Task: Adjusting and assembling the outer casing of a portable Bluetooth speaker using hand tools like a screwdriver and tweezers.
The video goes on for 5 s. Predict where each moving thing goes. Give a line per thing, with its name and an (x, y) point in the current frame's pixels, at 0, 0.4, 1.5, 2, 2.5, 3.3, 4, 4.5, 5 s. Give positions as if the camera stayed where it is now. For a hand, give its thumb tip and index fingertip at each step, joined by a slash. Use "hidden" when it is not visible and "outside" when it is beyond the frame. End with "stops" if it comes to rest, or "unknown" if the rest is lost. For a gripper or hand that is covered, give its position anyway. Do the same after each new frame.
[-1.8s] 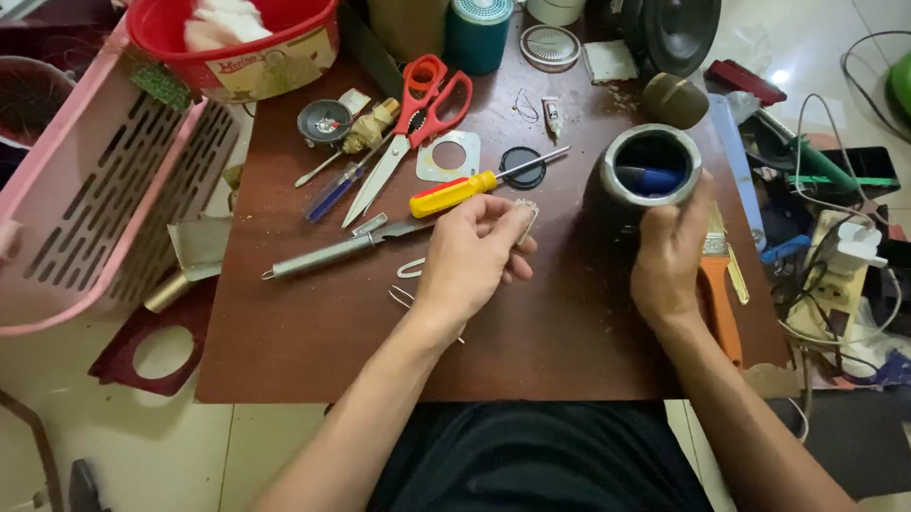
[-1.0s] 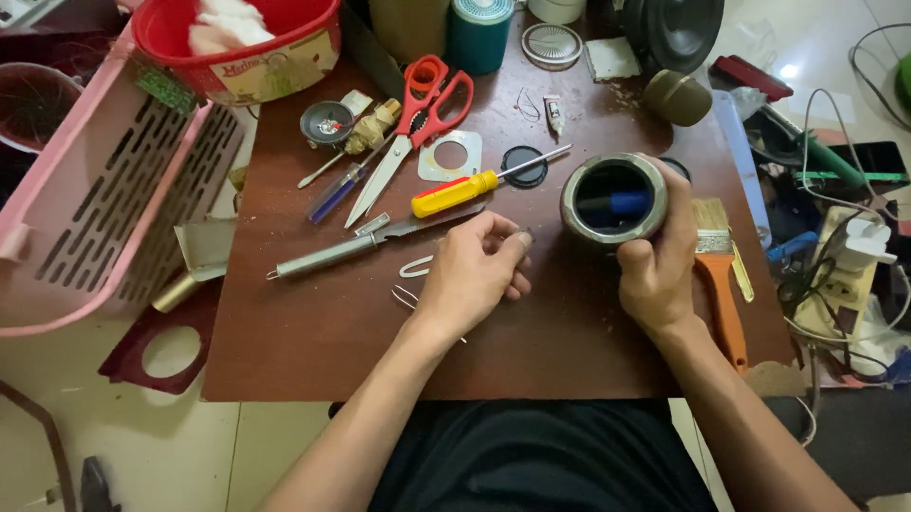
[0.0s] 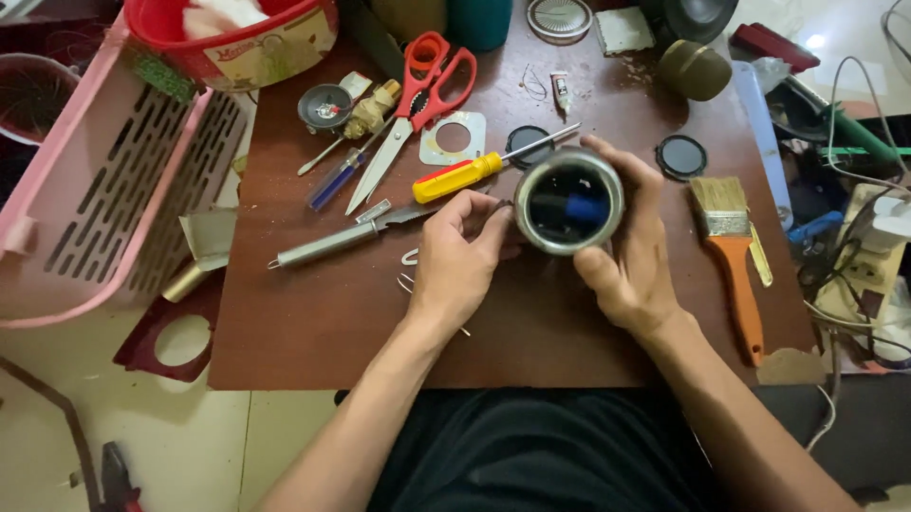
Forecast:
black cylindrical speaker casing: (571, 205) (577, 207) (594, 178) (566, 187) (584, 196) (543, 204) (558, 218) (563, 214) (570, 200)
yellow and red screwdriver: (481, 166) (481, 166) (477, 171) (426, 232) (464, 202) (475, 226) (469, 240) (483, 244) (497, 238)
razor blade: (505, 206) (509, 206) (475, 233) stops
left hand: (509, 211)/(513, 214) (511, 213)/(514, 215) (470, 196)/(454, 173) (418, 235)/(413, 231) (444, 159)/(430, 186) (475, 194)/(446, 241) (477, 259)/(446, 251) (490, 257)/(465, 250) (506, 249)/(474, 249)
right hand: (569, 260)/(601, 147) (572, 264)/(611, 155) (546, 220)/(626, 121) (540, 230)/(581, 131) (545, 235)/(599, 142) (513, 256)/(540, 153) (575, 289)/(578, 173) (549, 276)/(574, 158) (554, 261)/(592, 144)

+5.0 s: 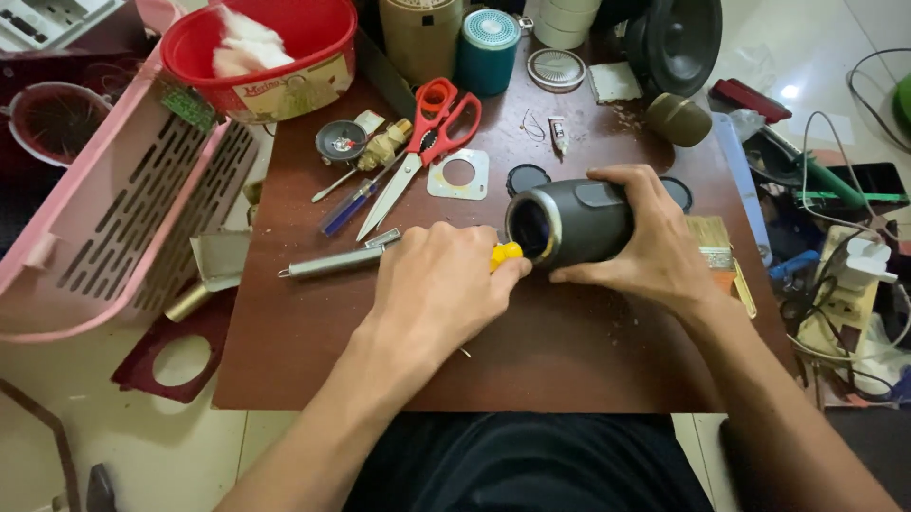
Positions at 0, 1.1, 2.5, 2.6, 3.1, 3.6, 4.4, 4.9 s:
black cylindrical speaker casing: (572, 222) (578, 229) (589, 213) (584, 215) (571, 201) (563, 196) (563, 193) (570, 191)
yellow and red screwdriver: (505, 255) (490, 265) (454, 261) (463, 261) (434, 249) (469, 248) (490, 247) (508, 274)
left hand: (514, 264)/(482, 265) (502, 273)/(471, 273) (470, 260)/(428, 280) (478, 267)/(434, 285) (442, 252)/(421, 278) (466, 261)/(493, 232) (486, 255)/(497, 229) (501, 245)/(508, 226)
right hand: (557, 279)/(593, 172) (546, 281)/(615, 175) (560, 243)/(633, 164) (560, 247)/(627, 164) (562, 253)/(596, 152) (547, 249)/(581, 166) (543, 248)/(568, 159) (545, 245)/(581, 160)

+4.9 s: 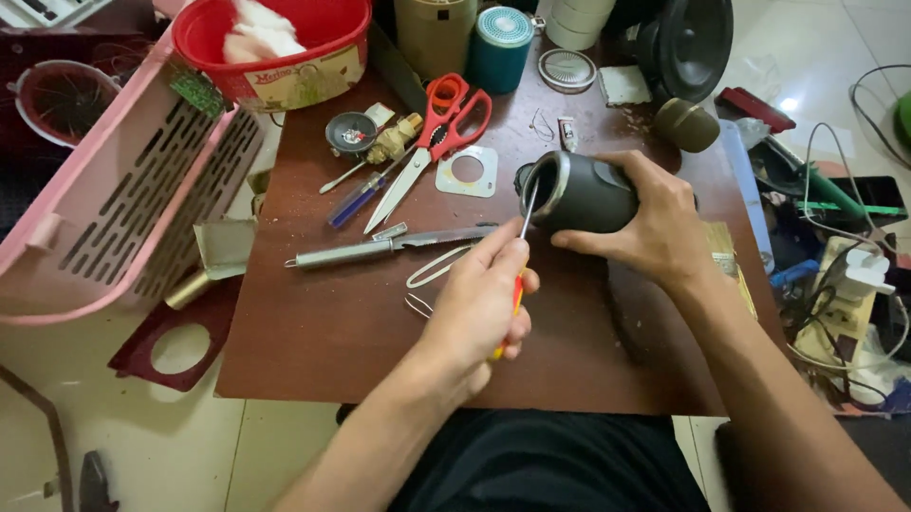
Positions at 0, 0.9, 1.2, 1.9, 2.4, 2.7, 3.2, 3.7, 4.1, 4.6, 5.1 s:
black cylindrical speaker casing: (582, 193) (573, 194) (573, 195) (568, 184) (572, 193) (571, 194) (569, 192) (566, 192) (563, 200) (591, 199) (604, 181)
yellow and red screwdriver: (518, 273) (511, 263) (516, 256) (491, 235) (465, 261) (461, 274) (491, 256) (489, 259) (480, 256) (434, 184) (438, 165)
left hand: (514, 243)/(519, 226) (508, 254)/(508, 236) (514, 258)/(511, 241) (489, 237)/(497, 212) (475, 246)/(486, 226) (471, 252)/(487, 230) (493, 261)/(501, 240) (493, 266)/(497, 236) (487, 262)/(497, 241) (434, 214)/(426, 160) (435, 189)/(430, 154)
right hand: (555, 246)/(594, 162) (548, 243)/(585, 164) (547, 242)/(582, 163) (535, 237)/(586, 150) (545, 244)/(583, 160) (543, 245)/(578, 160) (547, 242)/(577, 166) (543, 239)/(579, 171) (546, 248)/(568, 170) (564, 228)/(601, 159) (583, 216)/(670, 148)

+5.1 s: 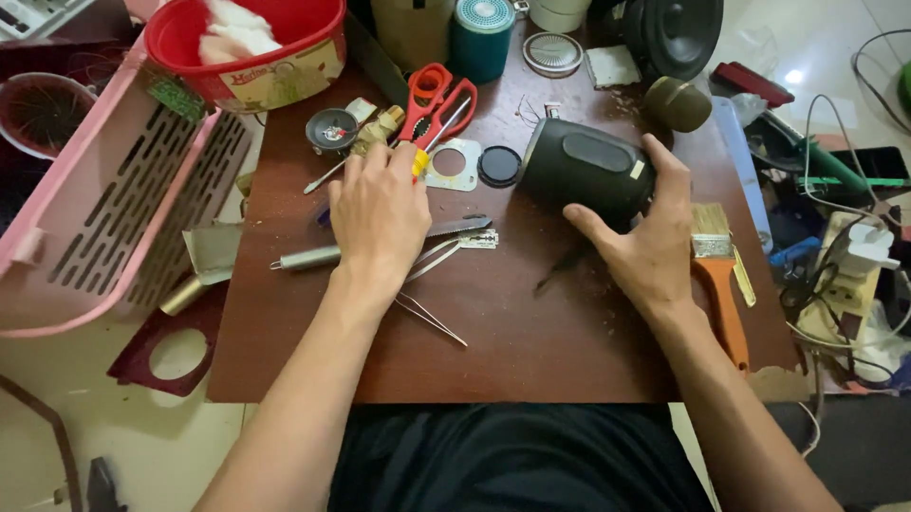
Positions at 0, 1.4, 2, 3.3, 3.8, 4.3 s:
black cylindrical speaker casing: (587, 171) (559, 208) (561, 211) (561, 212) (598, 189) (572, 207)
knife with steel handle: (319, 256) (319, 256) (319, 256) (319, 256) (319, 256) (356, 252)
left hand: (419, 187)/(412, 151) (536, 213)/(497, 165) (539, 223)/(502, 168) (537, 228)/(502, 172) (468, 262)/(471, 254) (467, 245)/(466, 223)
right hand: (568, 208)/(652, 133) (552, 248)/(620, 176) (557, 243)/(580, 188) (551, 245)/(609, 179) (567, 223)/(654, 166) (543, 241)/(619, 164)

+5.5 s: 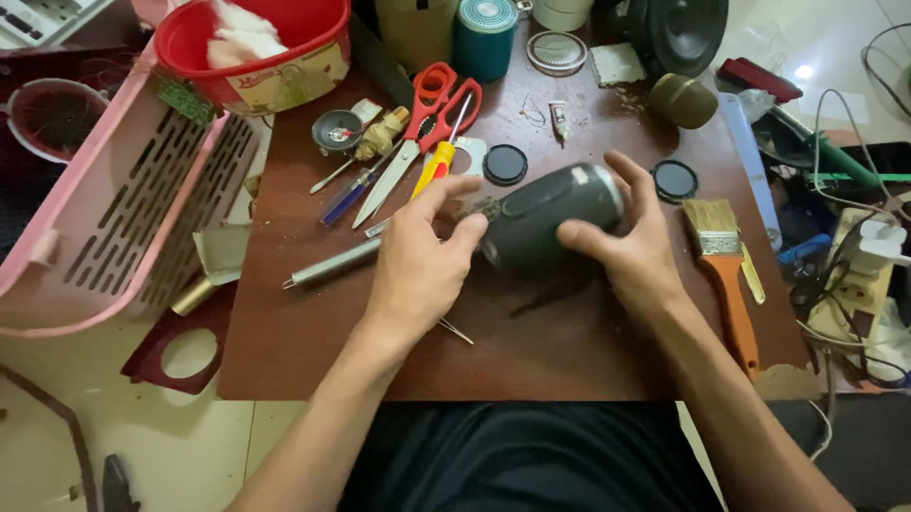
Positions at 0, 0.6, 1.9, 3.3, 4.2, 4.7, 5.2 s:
black cylindrical speaker casing: (548, 218) (571, 217) (579, 211) (577, 210) (621, 190) (604, 204) (586, 211)
razor blade: (491, 210) (533, 199) (545, 189) (541, 202) (553, 226) (556, 214) (547, 177)
left hand: (479, 220)/(483, 182) (533, 203)/(529, 203) (546, 188)/(535, 189) (537, 205)/(534, 206) (551, 229)/(550, 226) (562, 224)/(557, 223) (545, 186)/(546, 188)
right hand: (558, 232)/(610, 152) (591, 203)/(604, 166) (598, 196)/(613, 162) (595, 193)/(611, 165) (676, 147)/(626, 144) (664, 169)/(605, 166) (634, 180)/(605, 159)

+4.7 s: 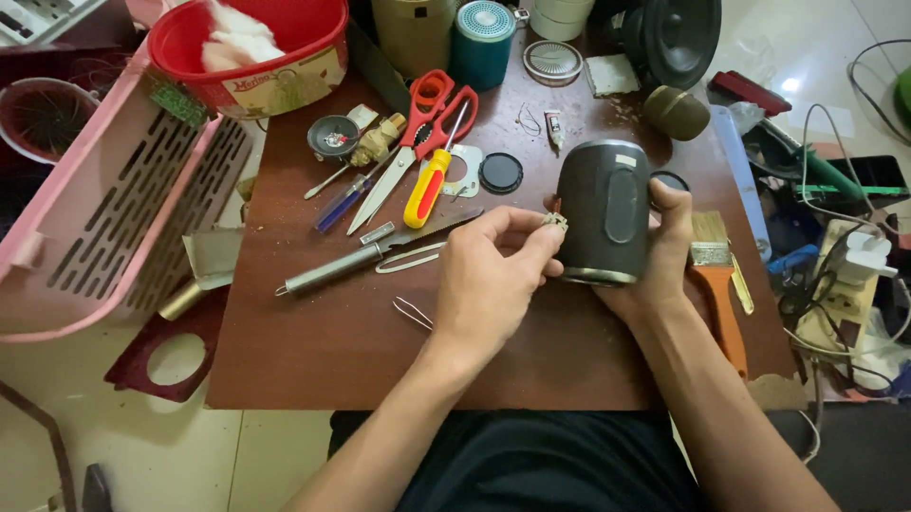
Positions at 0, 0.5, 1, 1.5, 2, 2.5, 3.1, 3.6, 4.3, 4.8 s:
black cylindrical speaker casing: (602, 212) (584, 219) (582, 218) (581, 220) (580, 224) (582, 225) (586, 216) (588, 214) (577, 223) (576, 222)
razor blade: (555, 222) (547, 185) (546, 178) (544, 177) (542, 179) (546, 222) (543, 234) (546, 230) (540, 185) (539, 195)
left hand: (561, 233)/(555, 231) (545, 195)/(545, 195) (546, 185)/(541, 186) (544, 182)/(537, 183) (544, 186)/(537, 189) (545, 234)/(541, 242) (543, 246)/(542, 251) (544, 243)/(543, 243) (541, 189)/(537, 196) (535, 200)/(533, 206)
right hand: (663, 179)/(604, 174) (633, 189)/(603, 167) (631, 191)/(595, 168) (628, 190)/(604, 170) (628, 195)/(589, 168) (627, 196)/(606, 176) (634, 188)/(615, 173) (636, 183)/(616, 176) (626, 190)/(602, 176) (625, 193)/(603, 181)

